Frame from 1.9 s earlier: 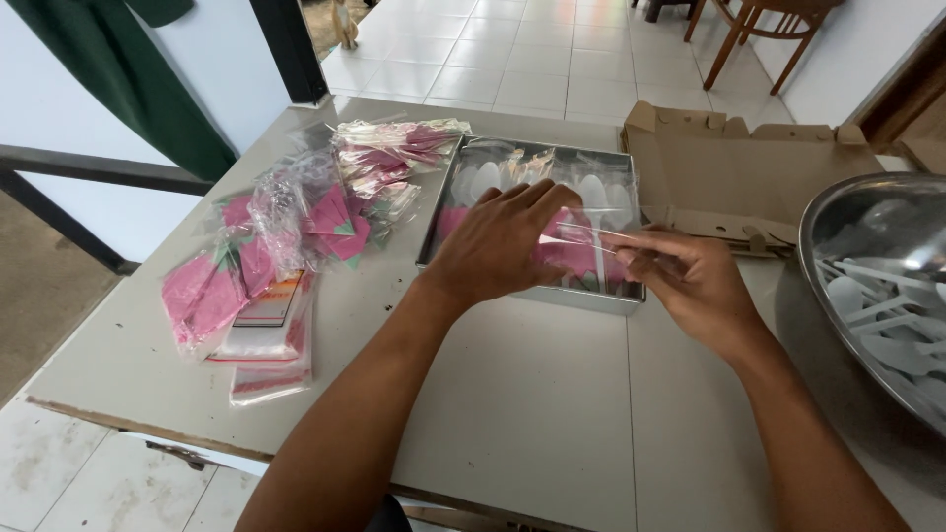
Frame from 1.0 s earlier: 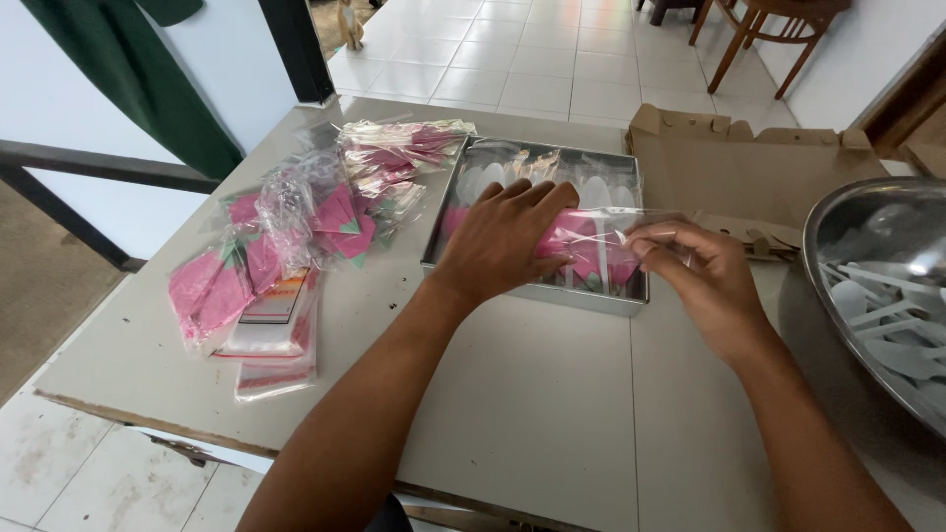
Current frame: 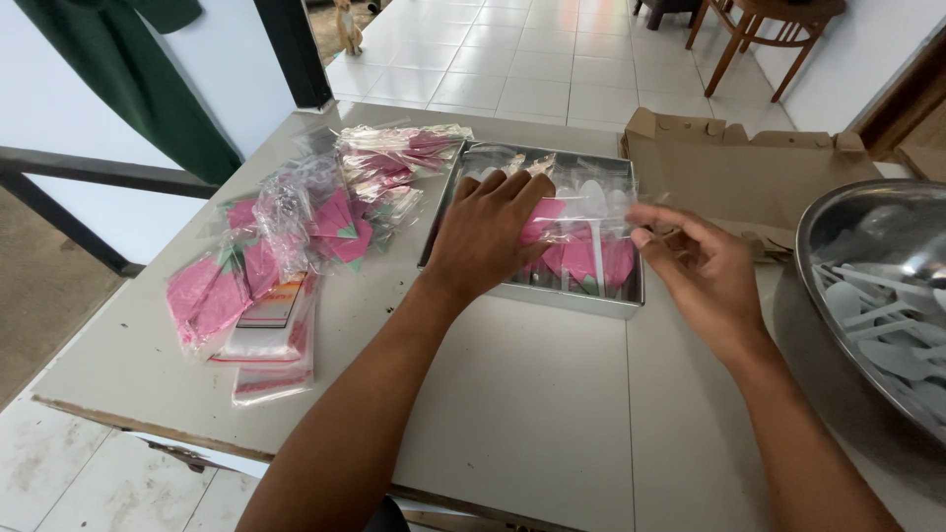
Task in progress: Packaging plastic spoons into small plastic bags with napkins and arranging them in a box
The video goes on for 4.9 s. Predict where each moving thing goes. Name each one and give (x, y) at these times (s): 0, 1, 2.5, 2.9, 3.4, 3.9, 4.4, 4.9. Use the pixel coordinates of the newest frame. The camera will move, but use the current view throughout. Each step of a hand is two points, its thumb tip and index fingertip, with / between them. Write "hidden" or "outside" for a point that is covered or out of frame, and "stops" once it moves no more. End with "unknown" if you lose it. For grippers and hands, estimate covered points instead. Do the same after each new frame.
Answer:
left hand: (541, 245)/(550, 197) (564, 255)/(570, 201) (551, 245)/(560, 205) (552, 244)/(560, 205) (555, 250)/(566, 205) (550, 247)/(564, 202) (559, 254)/(568, 206) (555, 245)/(564, 206)
right hand: (637, 236)/(638, 210) (629, 248)/(617, 228) (634, 244)/(628, 231) (631, 244)/(627, 216) (637, 241)/(630, 227) (632, 245)/(634, 204) (634, 247)/(625, 230) (632, 248)/(625, 226)

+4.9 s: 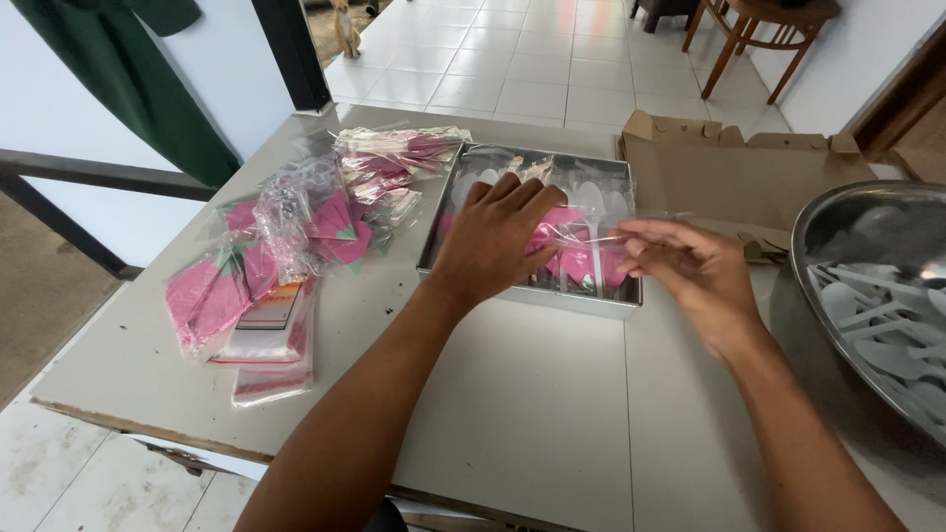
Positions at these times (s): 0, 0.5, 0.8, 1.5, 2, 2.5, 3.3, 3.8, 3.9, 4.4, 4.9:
clear plastic bag with pink napkin: (582, 232) (579, 231) (579, 233) (578, 232) (581, 232) (578, 224) (563, 218) (573, 220) stops
left hand: (553, 246)/(562, 207) (551, 247)/(557, 206) (549, 259)/(558, 206) (550, 256)/(567, 202) (552, 254)/(562, 209) (548, 248)/(554, 206) (533, 241)/(529, 203) (544, 248)/(536, 210) (540, 247)/(535, 209) (543, 246)/(536, 209) (535, 240)/(532, 204)
right hand: (629, 248)/(622, 227) (638, 245)/(632, 227) (642, 244)/(637, 224) (623, 249)/(614, 234) (628, 246)/(619, 232) (630, 246)/(627, 227) (763, 230)/(747, 223) outside outside outside outside

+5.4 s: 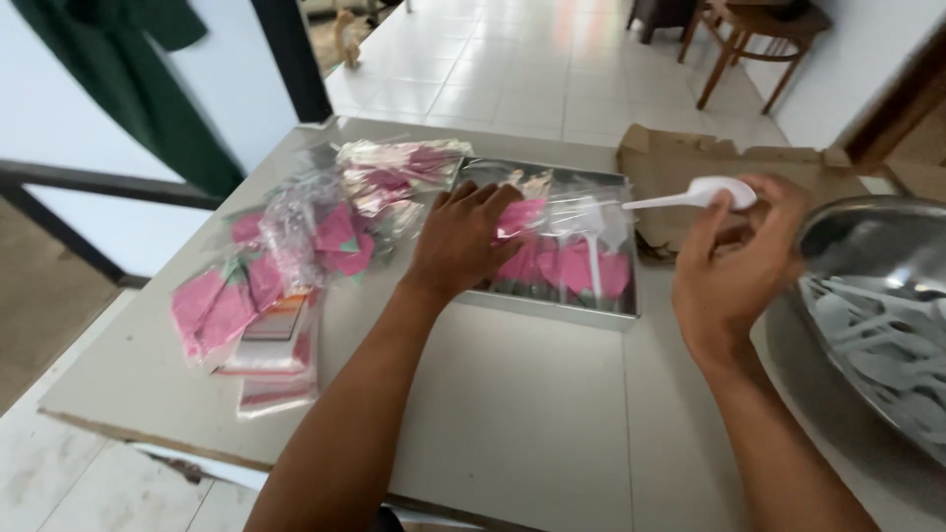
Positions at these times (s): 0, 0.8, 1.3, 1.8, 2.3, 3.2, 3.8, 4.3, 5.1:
clear plastic bag with pink napkin: (553, 217) (562, 224) (562, 228) (562, 231) (560, 231) (574, 231) (566, 200) (577, 205) (560, 251)
white plastic spoon: (692, 197) (631, 221) (609, 229) (600, 234) (565, 240) (575, 240) (571, 199) (588, 195) (572, 241)
left hand: (523, 242)/(515, 204) (538, 247)/(527, 211) (532, 250)/(537, 213) (531, 252)/(536, 215) (532, 251)/(537, 214) (544, 252)/(551, 221) (545, 235)/(544, 215) (558, 233)/(551, 213) (493, 216)/(492, 210)
right hand: (729, 191)/(752, 181) (692, 211)/(695, 199) (679, 215)/(680, 213) (665, 220)/(671, 218) (647, 228)/(641, 226) (640, 230)/(642, 215) (598, 256)/(601, 230) (594, 269)/(591, 253) (592, 276)/(593, 269)

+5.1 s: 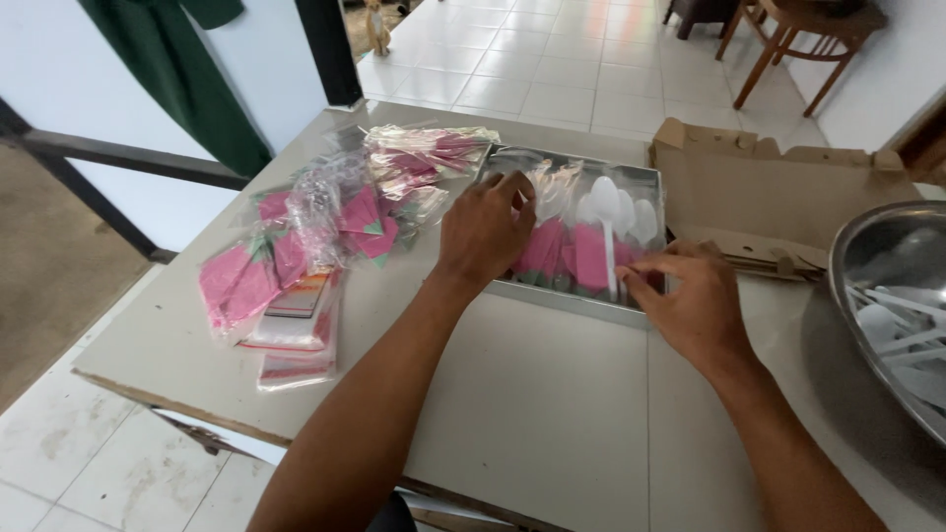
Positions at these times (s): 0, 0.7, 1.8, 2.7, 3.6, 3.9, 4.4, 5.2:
clear plastic bag with pink napkin: (361, 207) (358, 217) (604, 223) (617, 250) (603, 234) (602, 228) (603, 226) (594, 252)
left hand: (524, 205)/(523, 200) (397, 192)/(406, 178) (564, 214)/(584, 214) (588, 261)/(592, 251) (600, 239)/(605, 235) (593, 235)/(591, 234) (596, 233)/(589, 220) (580, 264)/(594, 218)
right hand: (624, 273)/(626, 266) (634, 264)/(618, 254) (740, 215)/(718, 187) (713, 220)/(716, 212) (679, 233)/(690, 226) (676, 231)/(680, 223) (679, 239)/(672, 237) (654, 267)/(615, 253)

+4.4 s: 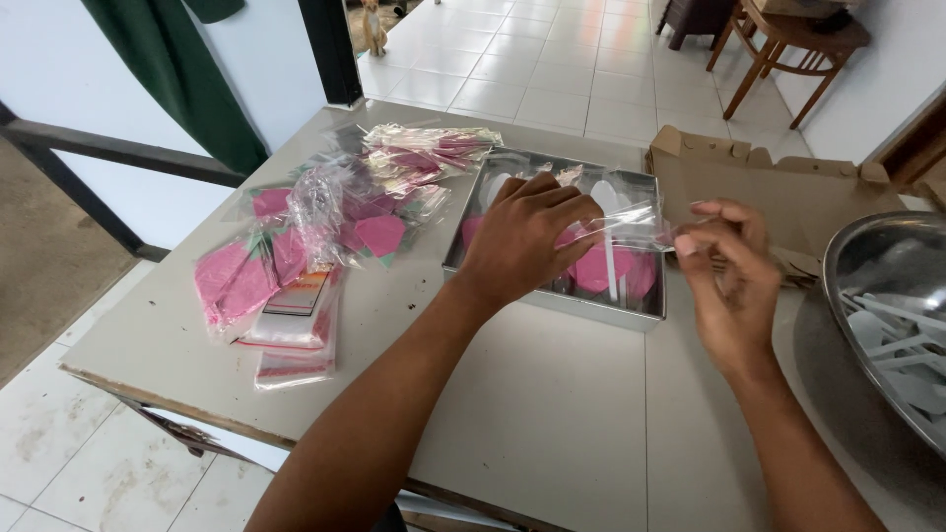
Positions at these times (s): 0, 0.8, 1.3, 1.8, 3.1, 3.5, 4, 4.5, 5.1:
clear plastic bag with pink napkin: (610, 229) (602, 254) (600, 246) (599, 244) (610, 231) (611, 233) (617, 246) stops
left hand: (600, 236)/(592, 223) (582, 266)/(597, 221) (577, 257)/(595, 207) (581, 263)/(608, 210) (583, 251)/(597, 212) (591, 255)/(606, 214) (598, 264)/(615, 221) (603, 273)/(624, 229) (582, 265)/(613, 221)
right hand: (681, 243)/(673, 242) (655, 270)/(618, 256) (659, 265)/(626, 247) (658, 246)/(619, 242) (711, 219)/(676, 232) (681, 225)/(659, 225) (656, 245)/(655, 243) (634, 261)/(618, 249) (639, 258)/(634, 244)

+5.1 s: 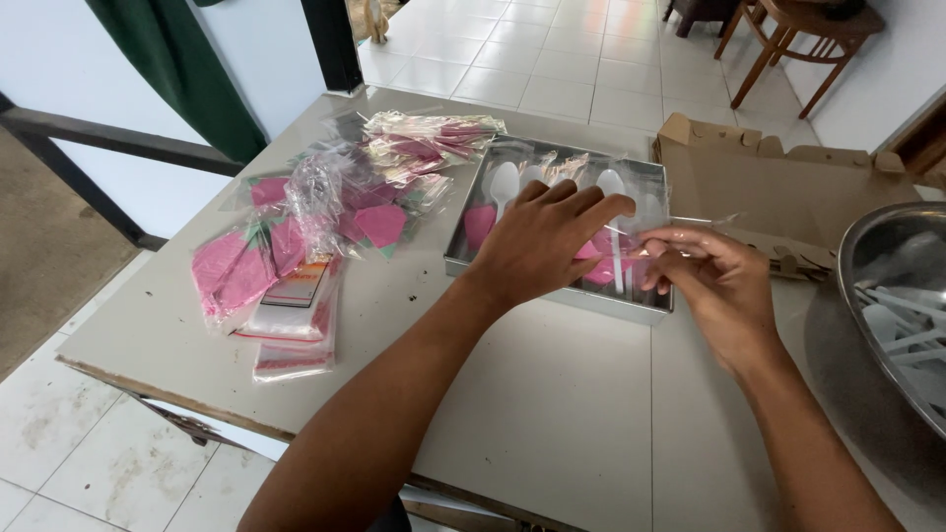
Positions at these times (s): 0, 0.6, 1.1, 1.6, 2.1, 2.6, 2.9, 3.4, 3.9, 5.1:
clear plastic bag with pink napkin: (624, 241) (620, 229) (609, 221) (609, 219) (608, 215) (609, 220) (611, 219) (611, 223) (609, 231) (610, 231)
left hand: (588, 257)/(621, 212) (573, 248)/(609, 205) (570, 237)/(599, 200) (573, 237)/(600, 196) (568, 231)/(593, 192) (572, 234)/(602, 200) (582, 235)/(604, 200) (585, 247)/(610, 200) (583, 250)/(610, 204) (566, 245)/(595, 206)
right hand: (647, 250)/(642, 236) (656, 242)/(648, 212) (652, 246)/(645, 208) (668, 236)/(650, 219) (692, 227)/(669, 228) (664, 246)/(646, 232) (669, 241)/(654, 227) (679, 239)/(649, 230) (659, 251)/(628, 239) (682, 231)/(649, 232)

